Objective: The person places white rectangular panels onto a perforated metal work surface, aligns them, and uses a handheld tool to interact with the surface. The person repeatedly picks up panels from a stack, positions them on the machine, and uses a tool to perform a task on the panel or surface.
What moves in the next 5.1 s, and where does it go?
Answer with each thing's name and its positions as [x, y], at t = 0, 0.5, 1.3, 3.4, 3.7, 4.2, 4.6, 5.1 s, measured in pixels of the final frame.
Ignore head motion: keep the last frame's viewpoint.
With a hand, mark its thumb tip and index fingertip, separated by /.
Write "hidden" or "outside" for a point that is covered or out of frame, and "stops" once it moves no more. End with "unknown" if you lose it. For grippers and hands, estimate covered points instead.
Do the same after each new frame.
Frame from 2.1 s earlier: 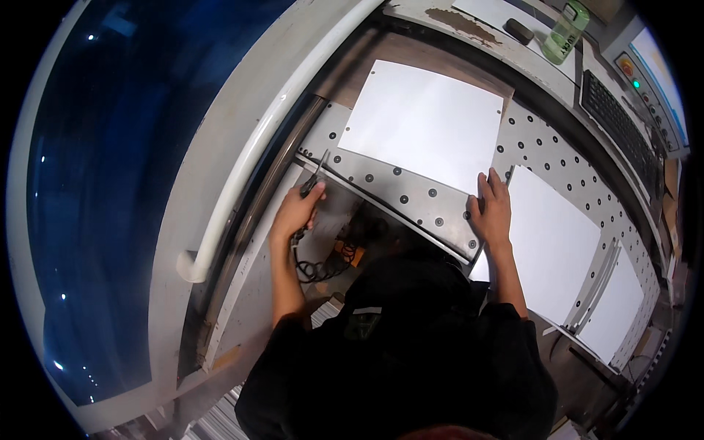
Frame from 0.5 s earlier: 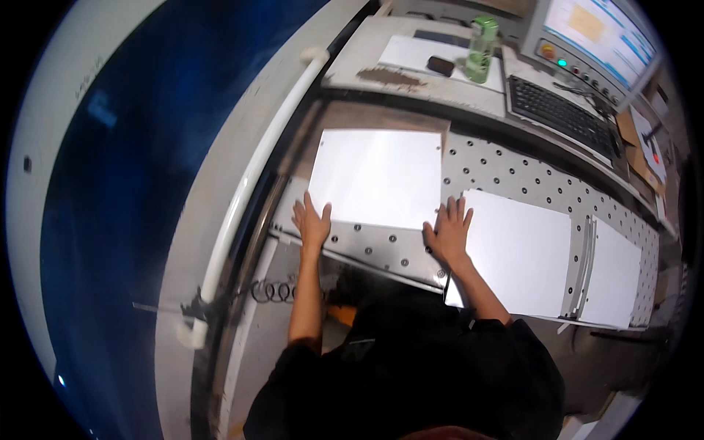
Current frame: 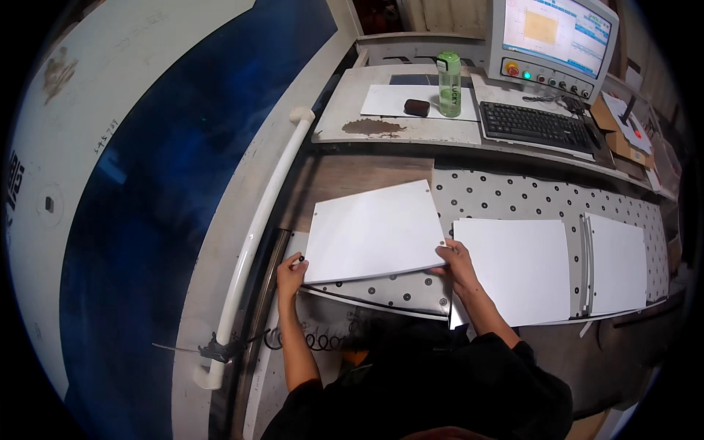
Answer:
white rectangular panel: [374, 232] [404, 232] [433, 206] [614, 269] [620, 263] stops
white rectangular panel: [515, 269] [515, 269] [515, 269] [515, 269] [515, 269] [515, 273] [506, 271] [432, 250]
left hand: [310, 260]/[303, 252] [327, 282]/[326, 262] [329, 325]/[327, 285] [588, 296]/[576, 266] [589, 295]/[581, 266] [414, 236]/[390, 219] [368, 227]/[333, 216] [344, 224]/[317, 213]
right hand: [437, 248]/[437, 243] [490, 274]/[486, 254] [551, 280]/[544, 252] [606, 312]/[617, 315] [619, 312]/[633, 310] [551, 286]/[561, 268] [555, 283]/[566, 270] [489, 270]/[504, 255]

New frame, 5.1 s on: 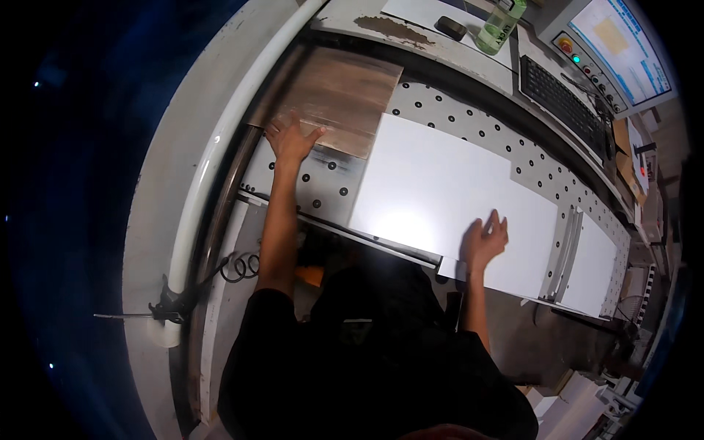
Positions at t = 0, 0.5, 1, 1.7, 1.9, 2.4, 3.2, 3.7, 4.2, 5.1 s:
white rectangular panel: [431, 187] [323, 137] [311, 100] [301, 84] [298, 84] [293, 79] [274, 82] [273, 83] [280, 82] [279, 69]
left hand: [326, 130]/[293, 112] [348, 155]/[330, 133] [332, 113]/[319, 96] [301, 88]/[291, 75] [293, 85]/[284, 73] [277, 111]/[249, 112] [280, 119]/[253, 117] [280, 119]/[249, 117] [284, 117]/[253, 116] [287, 117]/[264, 108]
right hand: [478, 223]/[496, 212] [401, 220]/[409, 192] [399, 222]/[408, 191] [399, 225]/[408, 194] unknown

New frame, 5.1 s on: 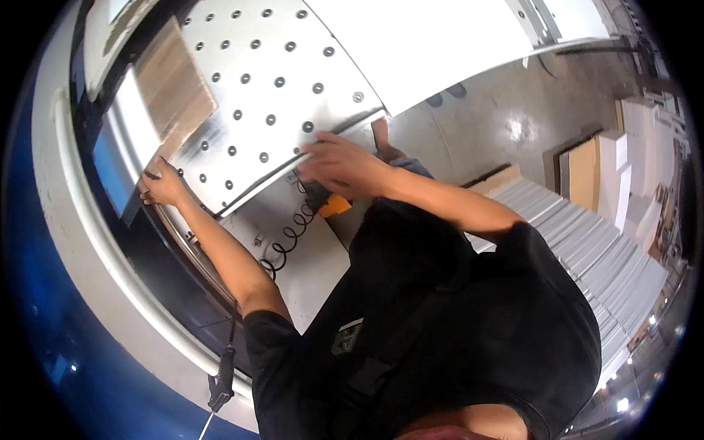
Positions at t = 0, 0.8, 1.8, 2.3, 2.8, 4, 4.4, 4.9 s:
left hand: [158, 159]/[144, 175] [387, 206]/[382, 202] unknown
right hand: [323, 181]/[305, 172] [411, 193]/[414, 191] [423, 199]/[424, 199] [425, 207]/[423, 206] [422, 213]/[421, 210] [424, 204]/[423, 200] [427, 201]/[426, 198] [427, 189]/[426, 186]

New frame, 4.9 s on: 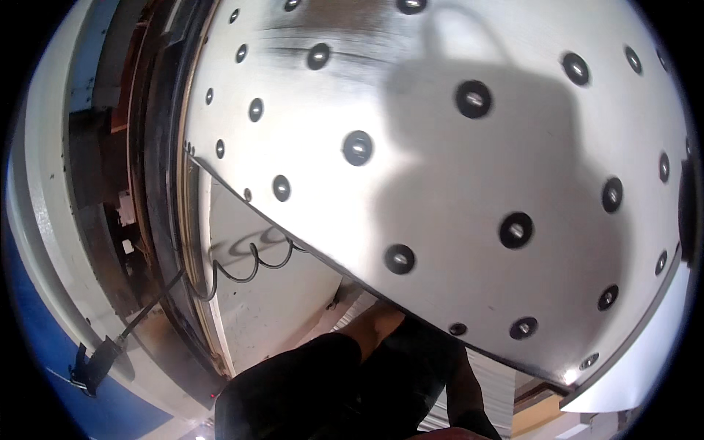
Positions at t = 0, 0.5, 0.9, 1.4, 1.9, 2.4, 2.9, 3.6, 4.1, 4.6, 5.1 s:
right hand: [463, 311]/[465, 307] [478, 311]/[479, 307] [489, 320]/[490, 316] [502, 299]/[503, 295] [428, 315]/[434, 308] [429, 308]/[436, 307] [440, 293]/[447, 291] [477, 307]/[475, 305] [467, 286]/[469, 286] [451, 313]/[456, 312] [445, 320]/[455, 318]

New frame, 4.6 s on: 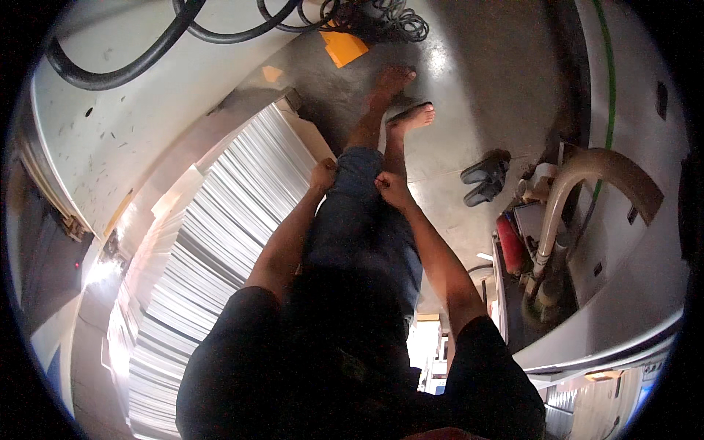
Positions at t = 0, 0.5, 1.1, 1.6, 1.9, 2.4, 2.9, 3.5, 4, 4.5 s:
left hand: [336, 166]/[334, 166] [341, 174]/[339, 176] [348, 163]/[342, 165] [341, 149]/[342, 151] [364, 214]/[357, 164] unknown
right hand: [373, 179]/[376, 180] [372, 188]/[381, 189] [378, 168]/[385, 170] [432, 174]/[431, 177] [426, 205]/[425, 195] [533, 335]/[542, 318] [647, 354]/[654, 337] unknown

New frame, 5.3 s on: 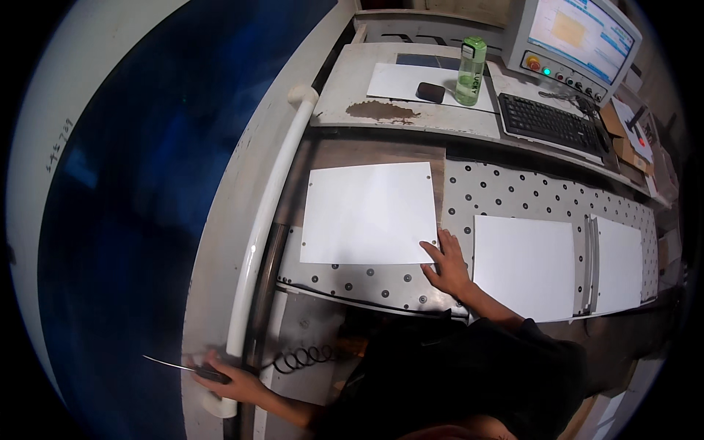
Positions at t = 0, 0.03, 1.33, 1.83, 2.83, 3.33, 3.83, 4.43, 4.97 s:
black air blow gun: [211, 374] [216, 373] hidden hidden hidden [236, 376] stops
white rectangular panel: [370, 213] [369, 213] [385, 239] [462, 258] [619, 269] [621, 263] stops
white rectangular panel: [525, 267] [525, 267] [525, 267] [525, 267] [525, 267] [525, 267] [518, 264] [508, 256] [468, 246]
left hand: [210, 358]/[190, 357] [213, 357]/[194, 357] [307, 274]/[297, 268] [366, 282]/[364, 274] [594, 295]/[581, 265] [541, 270]/[539, 251] [396, 244]/[354, 228] [352, 231]/[315, 214] [429, 275]/[404, 252]
right hand: [425, 266]/[423, 243] [424, 266]/[423, 243] [449, 260]/[448, 252] [513, 307]/[511, 286] [606, 305]/[615, 307] [606, 310]/[611, 301] [552, 282]/[566, 267] [546, 275]/[559, 263] [514, 251]/[525, 236]

